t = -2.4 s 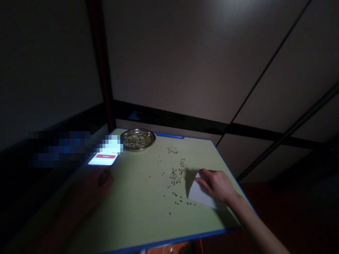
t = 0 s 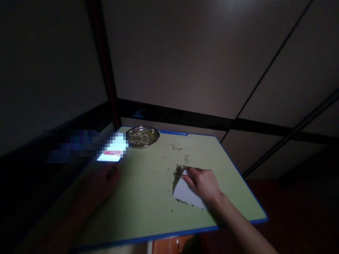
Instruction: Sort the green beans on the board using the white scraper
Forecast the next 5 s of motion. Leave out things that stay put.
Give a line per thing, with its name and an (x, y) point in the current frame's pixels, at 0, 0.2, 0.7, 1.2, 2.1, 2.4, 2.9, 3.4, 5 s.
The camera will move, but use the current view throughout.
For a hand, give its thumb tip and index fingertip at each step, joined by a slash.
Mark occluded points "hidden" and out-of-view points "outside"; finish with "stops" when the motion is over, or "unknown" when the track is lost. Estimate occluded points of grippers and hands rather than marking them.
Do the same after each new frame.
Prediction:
white scraper card: (188, 190) (184, 194) (180, 214) (180, 215) (212, 174) (203, 160) (200, 152) (185, 164) (196, 170)
right hand: (184, 176)/(190, 178) (178, 179)/(184, 179) (168, 197)/(176, 193) (167, 198)/(172, 194) (214, 158)/(214, 159) (205, 147)/(206, 149) (207, 142)/(206, 142) (191, 151)/(189, 146) (199, 156)/(195, 151)

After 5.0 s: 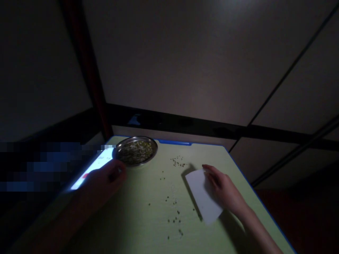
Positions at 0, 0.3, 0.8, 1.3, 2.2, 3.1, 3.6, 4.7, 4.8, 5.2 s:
white scraper card: (205, 195) (208, 203) (191, 168) (189, 164) (190, 181) (191, 228) (176, 206) (165, 174) (165, 176) (168, 193)
left hand: (124, 172)/(122, 171) (125, 174)/(124, 175) (125, 175)/(122, 177) (124, 174)/(121, 176) (117, 169)/(115, 170) (118, 171)/(116, 170) (118, 170)/(116, 170) (120, 170)/(117, 172) stops
right hand: (209, 176)/(202, 168) (208, 185)/(201, 176) (196, 157)/(192, 150) (195, 155)/(194, 150) (190, 163)/(191, 164) (195, 193)/(193, 193) (184, 174)/(183, 178) (156, 159)/(163, 161) (155, 160)/(162, 163) (156, 175)/(164, 176)

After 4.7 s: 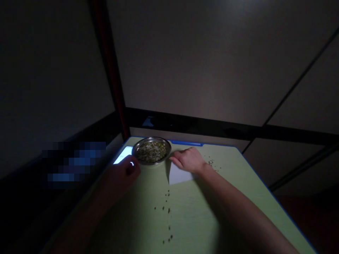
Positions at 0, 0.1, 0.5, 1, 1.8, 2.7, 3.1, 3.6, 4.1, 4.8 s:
white scraper card: (180, 173) (179, 174) (183, 190) (194, 232) outside outside (218, 233) (196, 218) (200, 211) (197, 203)
right hand: (171, 158)/(177, 160) (170, 159)/(176, 162) (172, 173)/(178, 174) (180, 205)/(189, 205) (187, 231)/(197, 235) (190, 241)/(201, 246) (213, 198)/(222, 204) (194, 186)/(199, 191) (196, 184)/(202, 189) (198, 176)/(202, 182)

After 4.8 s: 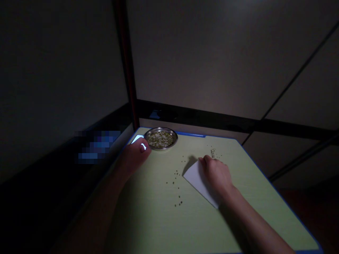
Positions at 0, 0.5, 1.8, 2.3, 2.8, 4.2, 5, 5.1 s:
white scraper card: (200, 181) (202, 175) (181, 157) (175, 177) (194, 179) (183, 182) (184, 171) (189, 170)
right hand: (202, 159)/(205, 165) (205, 156)/(207, 161) (183, 141)/(186, 144) (171, 156)/(176, 159) (191, 160)/(195, 165) (172, 164)/(179, 167) (176, 154)/(182, 157) (181, 152)/(187, 155)

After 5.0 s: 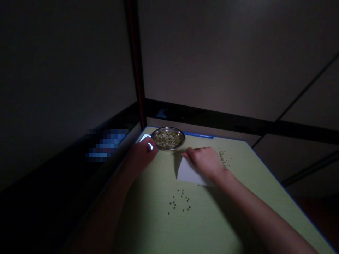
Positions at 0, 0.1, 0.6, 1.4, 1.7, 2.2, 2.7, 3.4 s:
white scraper card: (192, 173) (197, 172) (186, 176) (193, 179) (195, 173) (182, 171) (182, 172) (178, 175)
right hand: (184, 155)/(190, 158) (189, 153)/(195, 156) (177, 158)/(184, 160) (183, 160)/(190, 162) (186, 154)/(192, 157) (185, 152)/(188, 155) (184, 152)/(187, 155) (177, 154)/(181, 158)

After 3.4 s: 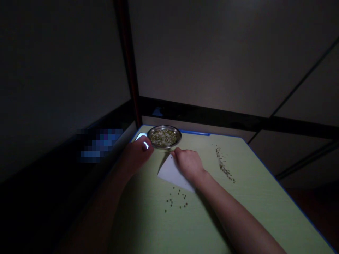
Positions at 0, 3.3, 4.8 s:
white scraper card: (175, 174) (213, 240) (205, 153)
right hand: (173, 152)/(177, 156) (197, 204)/(202, 208) (208, 140)/(211, 144)

